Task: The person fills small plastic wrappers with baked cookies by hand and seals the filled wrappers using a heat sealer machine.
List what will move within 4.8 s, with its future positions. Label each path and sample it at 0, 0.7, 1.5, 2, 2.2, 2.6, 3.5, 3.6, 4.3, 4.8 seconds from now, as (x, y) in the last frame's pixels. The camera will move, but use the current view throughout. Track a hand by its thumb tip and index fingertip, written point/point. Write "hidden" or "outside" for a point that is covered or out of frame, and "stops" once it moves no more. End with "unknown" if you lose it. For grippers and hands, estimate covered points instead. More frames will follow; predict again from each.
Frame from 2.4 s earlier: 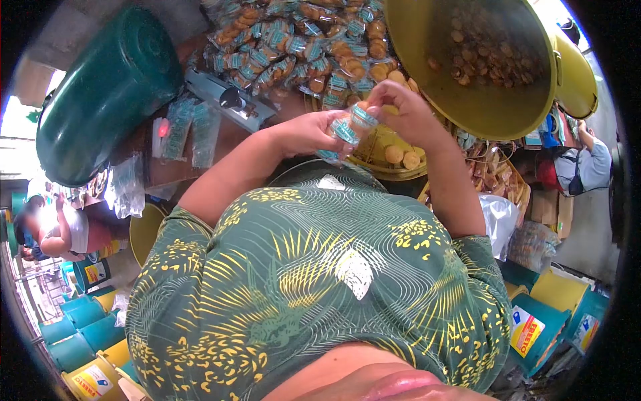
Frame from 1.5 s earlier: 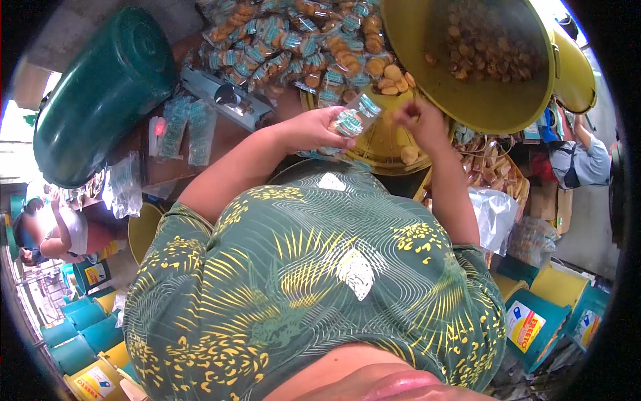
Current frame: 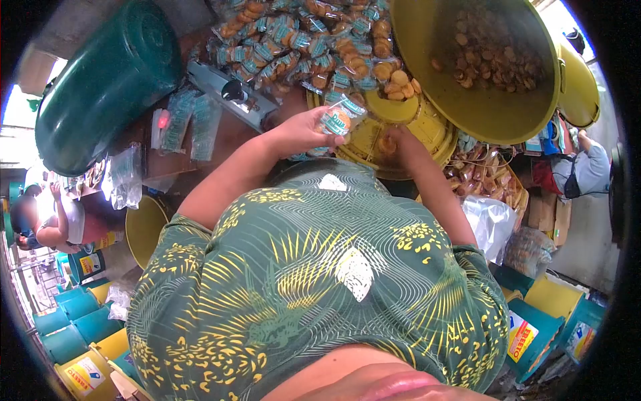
clear cookie wrapper with teal print: (340, 117) (358, 121) (358, 111) (359, 122) (351, 119) (346, 113) (335, 119) (317, 129) (275, 114) (279, 108)
blue heat sealer: (232, 94) (232, 94) (232, 94) (232, 94) (232, 94) (232, 94) (232, 94) (232, 94) (274, 69) (283, 69)
round golden cookie: (412, 160) (412, 160) (414, 153) (379, 105) (371, 97) (382, 83) hidden hidden hidden hidden
left hand: (343, 142)/(347, 116) (361, 147)/(362, 123) (357, 137)/(365, 115) (357, 147)/(366, 122) (350, 145)/(357, 116) (347, 139)/(351, 110) (325, 144)/(338, 117) (289, 106)/(321, 105) (273, 109)/(276, 98) (272, 97)/(280, 91)
right hand: (387, 151)/(387, 136) (370, 111)/(372, 107) (410, 155)/(419, 144) (382, 107)/(381, 96) (378, 96)/(383, 92) (388, 83)/(392, 80) (349, 92)/(355, 57) (339, 95)/(351, 45) (308, 65)/(307, 47) (333, 66)/(321, 51)

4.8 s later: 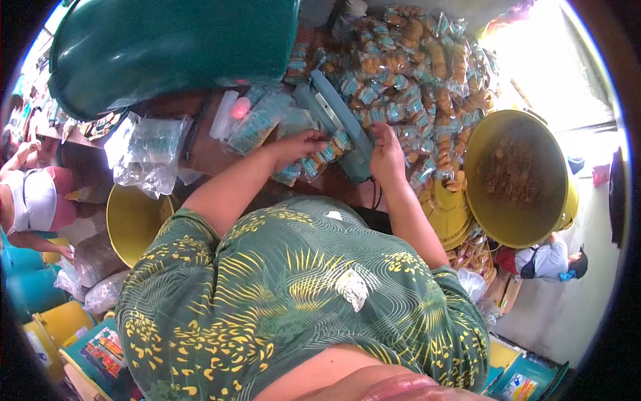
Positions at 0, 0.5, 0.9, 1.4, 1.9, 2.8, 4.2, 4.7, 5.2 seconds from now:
clear cookie wrapper with teal print: (325, 155) (329, 159) (343, 193) hidden hidden hidden hidden hidden hidden
clear cookie wrapper with teal print: hidden hidden hidden hidden (236, 108) (236, 113) (262, 83) (380, 174) (419, 206)
blue heat sealer: (339, 122) (342, 126) (356, 134) (343, 135) stops
small stack of round cookies: hidden hidden (477, 190) (450, 174) (439, 201) (442, 197) (432, 198) (442, 204) (449, 206)
left hand: (326, 145)/(329, 140) (340, 142)/(342, 145) (338, 198)/(341, 185) (298, 76)/(293, 72) (239, 125)/(232, 127) (225, 117)/(222, 116) (279, 65)/(280, 73) (391, 161)/(396, 154) (413, 206)/(432, 194)
right hand: (382, 140)/(378, 124) (378, 152)/(374, 134) (402, 160)/(400, 150) (438, 177)/(454, 167) (434, 208)/(440, 202) (444, 194)/(441, 185) (431, 200)/(433, 191) (441, 211)/(443, 199) (436, 211)/(436, 199)

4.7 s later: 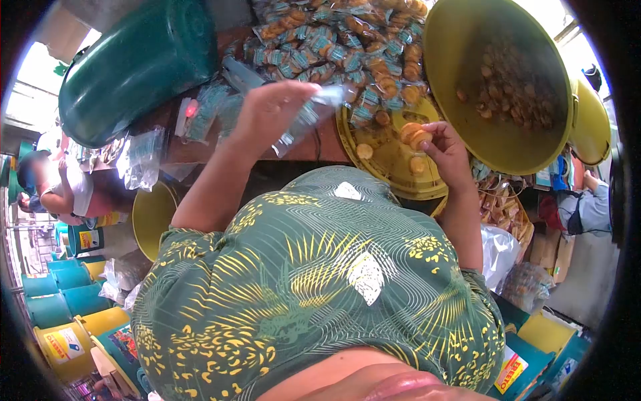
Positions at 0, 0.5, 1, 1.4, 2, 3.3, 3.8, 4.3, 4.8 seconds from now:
clear cookie wrapper with teal print: (309, 116) (372, 140) (366, 138) (375, 144) (380, 141) (381, 139) (388, 127) (387, 131) (380, 126)
small stack of round cookies: (415, 135) (397, 128) (383, 132) hidden hidden hidden hidden hidden hidden
round golden cookie: (365, 151) hidden hidden hidden (416, 125) hidden hidden hidden hidden
round golden cookie: (418, 164) (418, 164) (418, 164) (418, 164) (418, 164) (420, 124) (401, 120) hidden hidden
left hand: (306, 97)/(311, 89) (361, 142)/(379, 121) (374, 154)/(384, 137) (369, 166)/(381, 144) (370, 161)/(383, 139) (375, 164)/(386, 135) (392, 153)/(394, 130) (393, 152)/(394, 129) (378, 152)/(388, 131)
right hand: (421, 145)/(423, 130) (398, 143)/(395, 127) (383, 133)/(385, 127) (391, 126)/(397, 121) (422, 127)/(424, 120) (423, 127)/(422, 119) (392, 123)/(399, 107) (401, 117)/(407, 115) (434, 146)/(443, 140)

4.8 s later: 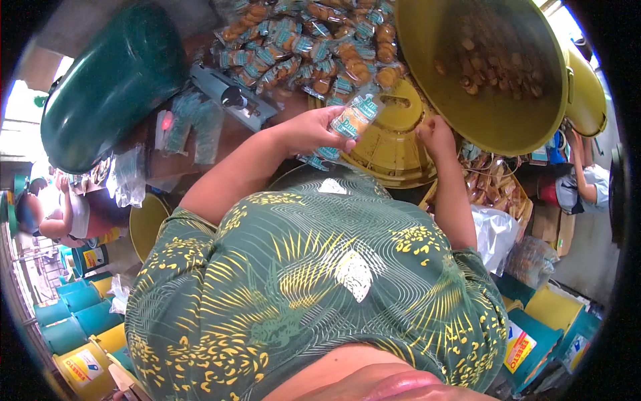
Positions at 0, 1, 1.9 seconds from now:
clear cookie wrapper with teal print: (354, 118) (332, 131) (285, 115)
blue heat sealer: (232, 98) (232, 98) (263, 87)
left hand: (354, 147)/(364, 122) (343, 152)/(350, 119) (295, 97)/(298, 98)
right hand: (419, 129)/(429, 122) (348, 104)/(350, 77) (335, 75)/(321, 47)

